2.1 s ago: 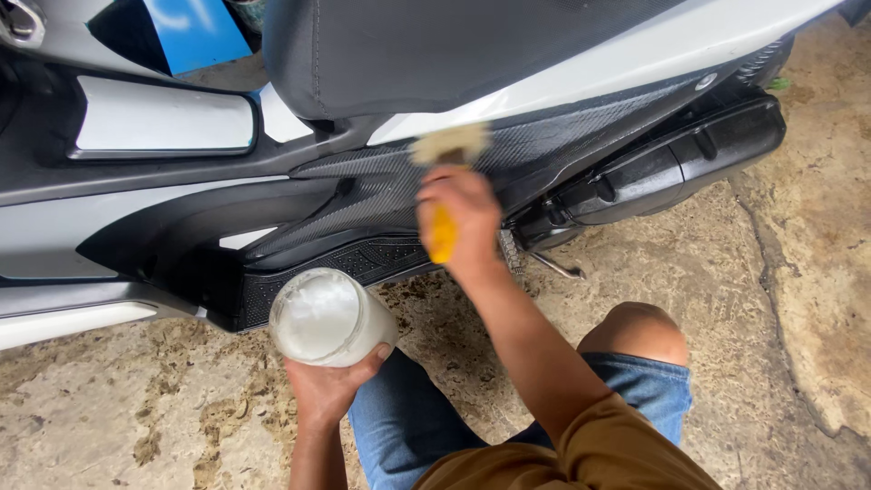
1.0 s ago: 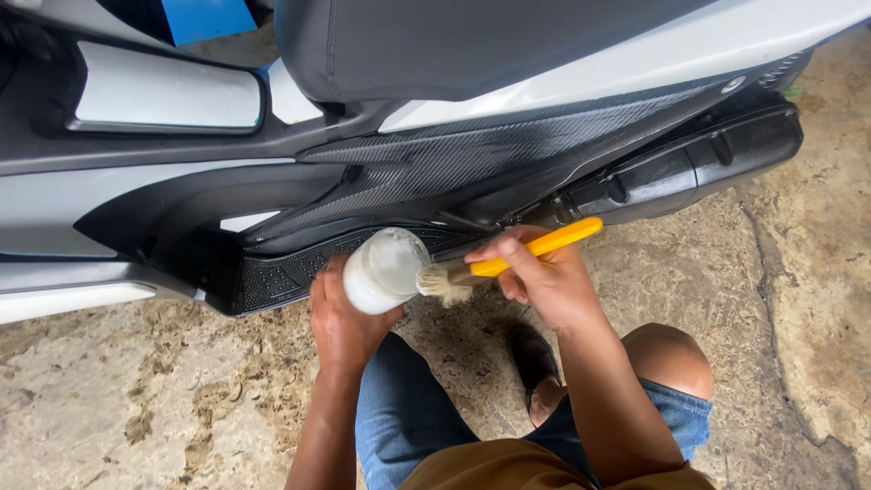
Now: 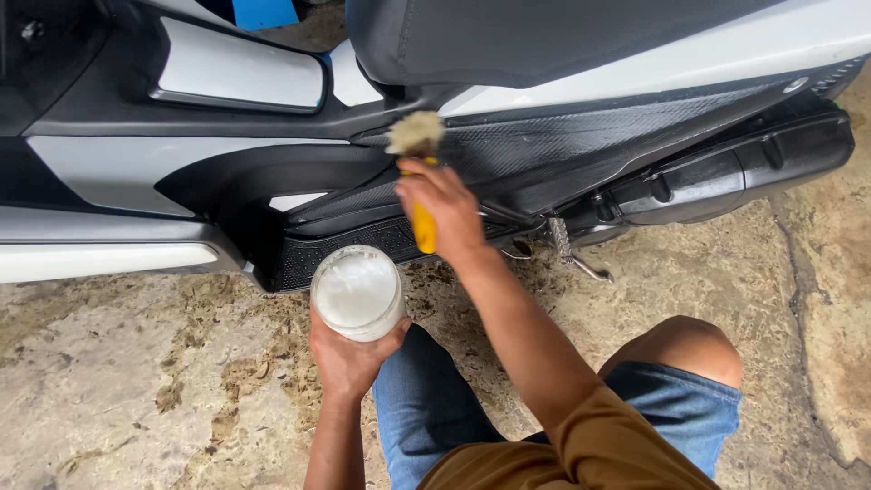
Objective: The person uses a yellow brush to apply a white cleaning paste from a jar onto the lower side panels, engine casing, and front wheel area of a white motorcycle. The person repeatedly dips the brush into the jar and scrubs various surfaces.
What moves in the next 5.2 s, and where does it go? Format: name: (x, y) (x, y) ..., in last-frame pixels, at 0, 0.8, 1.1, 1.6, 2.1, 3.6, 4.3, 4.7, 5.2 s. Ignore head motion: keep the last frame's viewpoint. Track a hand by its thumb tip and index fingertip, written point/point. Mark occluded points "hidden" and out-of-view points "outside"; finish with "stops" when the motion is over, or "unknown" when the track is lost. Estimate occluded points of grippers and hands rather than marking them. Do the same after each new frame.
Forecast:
yellow-handled paint brush: (421, 184) (396, 209) (348, 248) (366, 239) (386, 234) (303, 263) (328, 251) (348, 250) (463, 289)
clear jar of white paste: (358, 294) (319, 319) (307, 350) (317, 366) (342, 356) (185, 349) (187, 341) (196, 347) (289, 295)
left hand: (406, 322)/(344, 279) (367, 349)/(326, 309) (356, 372)/(320, 337) (367, 381)/(325, 353) (376, 367)/(297, 343) (233, 370)/(169, 344) (243, 357)/(210, 330) (249, 366)/(212, 335) (331, 319)/(301, 283)
right hand: (410, 202)/(412, 190) (382, 223)/(384, 220) (359, 259)/(357, 252) (365, 251)/(368, 245) (374, 224)/(363, 228) (296, 274)/(296, 270) (335, 271)/(323, 256) (355, 279)/(348, 255) (447, 281)/(454, 277)

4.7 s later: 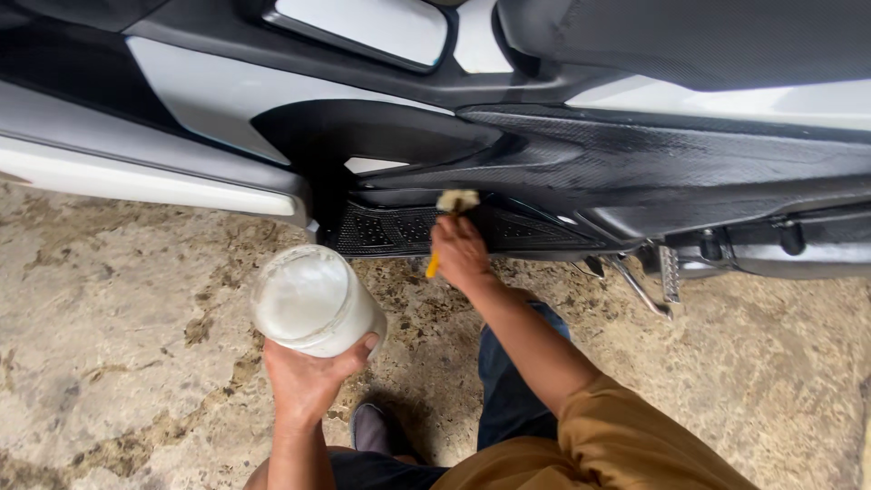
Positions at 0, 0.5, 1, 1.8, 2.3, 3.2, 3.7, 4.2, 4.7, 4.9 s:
yellow-handled paint brush: (446, 231) (568, 314) (608, 285) (495, 284) (395, 271) (474, 276) (531, 205) (474, 181) (423, 168) (411, 164)
clear jar of white paste: (317, 304) (423, 276) (434, 273) (366, 278) (259, 286) (353, 279) (350, 267) (344, 277) (327, 281) (328, 289)
left hand: (368, 342)/(330, 293) (463, 318)/(434, 265) (476, 318)/(450, 269) (412, 321)/(378, 267) (320, 319)/(283, 275) (383, 297)/(295, 250) (389, 303)/(321, 255) (401, 313)/(334, 258) (388, 320)/(332, 271) (386, 328)/(325, 275)
right hand: (444, 263)/(445, 236) (553, 299)/(561, 297) (584, 281)/(588, 278) (475, 280)/(480, 275) (371, 278)/(378, 267) (451, 294)/(449, 271) (531, 207)/(525, 192) (456, 176)/(449, 154) (418, 182)/(412, 163) (406, 173)/(401, 160)

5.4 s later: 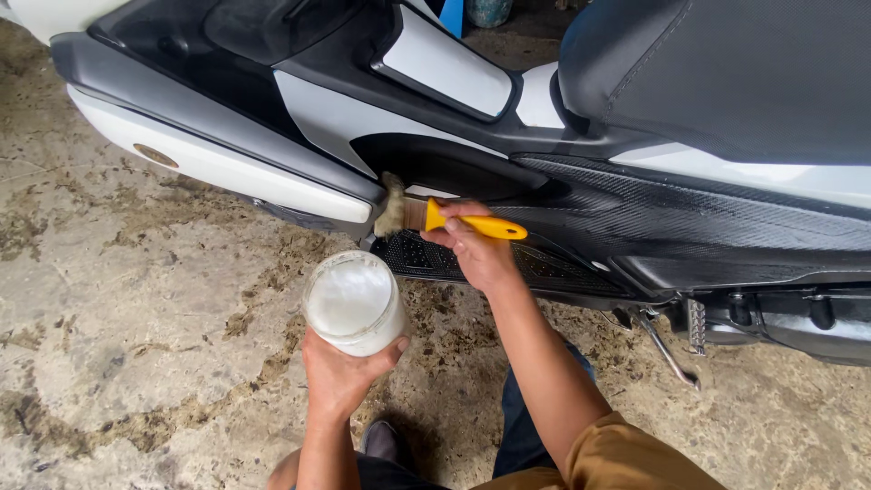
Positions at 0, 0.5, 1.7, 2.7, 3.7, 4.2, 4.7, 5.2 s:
yellow-handled paint brush: (446, 218) (423, 216) (455, 218) (570, 189) (599, 198) (542, 218) (490, 167) (440, 140)
clear jar of white paste: (355, 304) (326, 309) (331, 341) (431, 363) (520, 347) (479, 390) (421, 373) (350, 334)
left hand: (403, 340)/(367, 296) (374, 337)/(339, 294) (387, 373)/(350, 334) (490, 403)/(440, 354) (573, 398)/(530, 337) (536, 433)/(491, 377) (479, 415)/(436, 362) (394, 386)/(369, 328)
right hand: (437, 220)/(432, 213) (428, 207)/(424, 200) (437, 219)/(434, 210) (563, 199)/(568, 189) (576, 209)/(585, 204) (526, 197)/(533, 197) (480, 161)/(477, 162) (422, 125)/(417, 128)

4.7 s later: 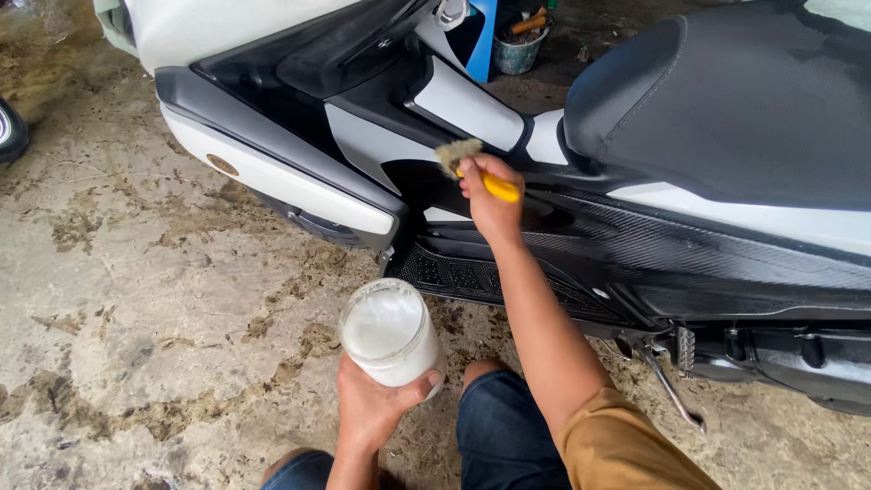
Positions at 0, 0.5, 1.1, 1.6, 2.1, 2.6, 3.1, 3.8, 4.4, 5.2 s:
yellow-handled paint brush: (478, 173) (434, 146) (463, 242) (388, 314) (540, 227) (480, 61) (449, 83) (427, 78) (405, 87) (362, 99)
clear jar of white paste: (392, 336) (336, 297) (314, 276) (353, 282) (392, 271) (398, 250) (353, 186) (324, 223) (309, 225) (306, 225)
left hand: (436, 375)/(408, 331) (367, 342)/(354, 295) (329, 316)/(294, 245) (362, 310)/(324, 234) (420, 319)/(390, 261) (440, 290)/(411, 245) (396, 229)/(376, 187) (360, 265)/(340, 222) (344, 266)/(325, 226) (337, 264)/(324, 225)
right hand: (468, 167)/(467, 168) (419, 132)/(416, 136) (460, 225)/(456, 219) (342, 310)/(357, 308) (586, 219)/(535, 213) (494, 73)/(494, 55) (472, 83)/(461, 70) (422, 76)/(425, 65) (400, 95)/(400, 76) (364, 118)/(364, 98)

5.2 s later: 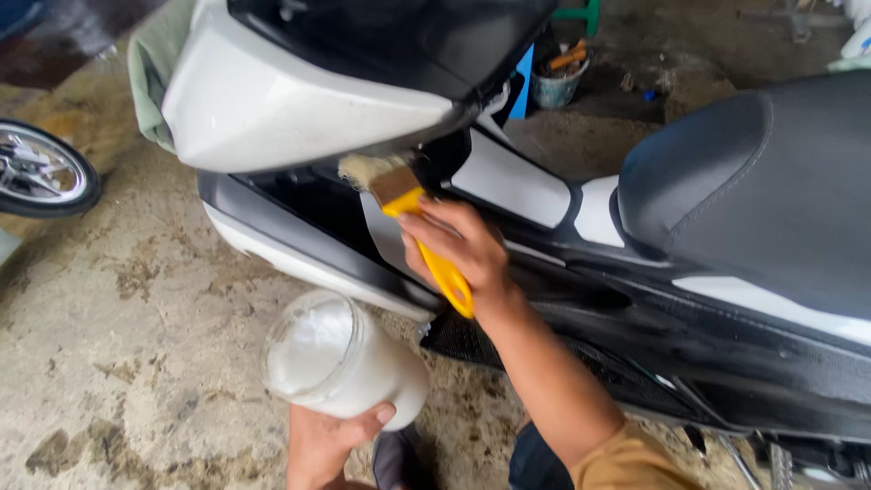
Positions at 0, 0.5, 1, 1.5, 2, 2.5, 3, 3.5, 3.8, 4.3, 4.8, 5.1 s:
yellow-handled paint brush: (412, 227) (430, 239) (331, 223) (377, 247) (299, 224) (340, 211) (343, 242) (433, 268) (412, 333) (345, 222) (349, 234) (353, 232)
clear jar of white paste: (346, 361) (324, 364) (306, 358) (274, 365) (285, 358) (294, 353) (314, 349) (312, 327) (333, 325) (311, 324) (287, 338) (274, 335)
left hand: (383, 414)/(365, 352) (372, 416)/(351, 359) (351, 401)/(325, 347) (320, 405)/(293, 352) (333, 394)/(307, 346) (345, 391)/(312, 336) (363, 379)/(332, 335) (368, 356)/(285, 318) (361, 358)/(277, 322) (366, 352)/(288, 327) (346, 357)/(275, 328) (332, 360)/(265, 327)
right hand: (413, 244)/(416, 230) (392, 231)/(380, 218) (337, 241)/(324, 222) (338, 254)/(337, 244) (293, 238)/(286, 221) (347, 208)/(341, 197) (338, 258)/(326, 242) (402, 268)/(401, 258) (388, 336)/(387, 324) (335, 237)/(329, 213) (321, 239)/(314, 217) (337, 241)/(339, 225)

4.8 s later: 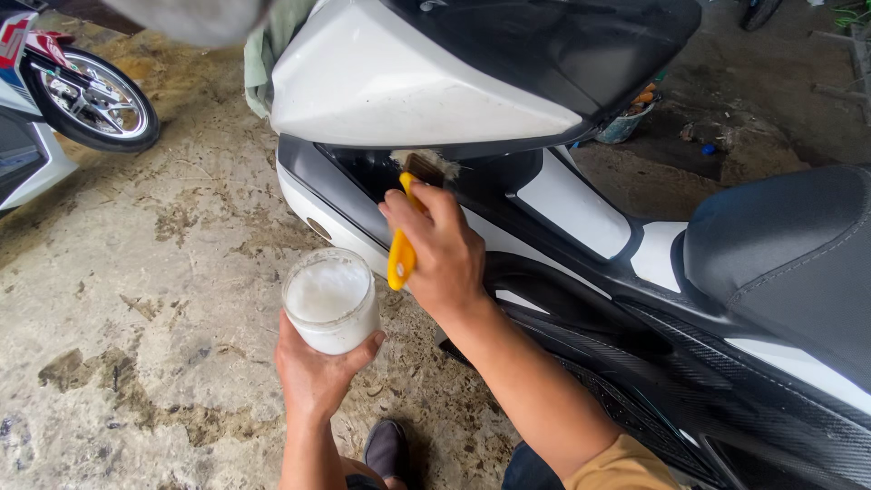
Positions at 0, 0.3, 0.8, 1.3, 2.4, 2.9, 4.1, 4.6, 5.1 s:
yellow-handled paint brush: (411, 215) (424, 212) (367, 190) (474, 256) (489, 227) (566, 268) (697, 364) (774, 414) (612, 312)
clear jar of white paste: (331, 301) (318, 295) (292, 286) (321, 290) (336, 288) (347, 290) (479, 378) (495, 377) (449, 375)
left hand: (382, 332)/(319, 289) (369, 331)/(310, 287) (350, 318)/(301, 283) (371, 323)/(332, 283) (383, 316)/(349, 277) (387, 329)/(356, 277) (518, 451)/(501, 375) (534, 450)/(515, 366) (493, 443)/(467, 374)
right hand: (383, 214)/(384, 191) (406, 218)/(414, 203) (366, 211)/(369, 203) (445, 256)/(441, 254) (474, 218)/(470, 217) (544, 286)/(549, 275) (675, 327)/(696, 317) (731, 374)/(745, 369) (593, 297)/(587, 298)

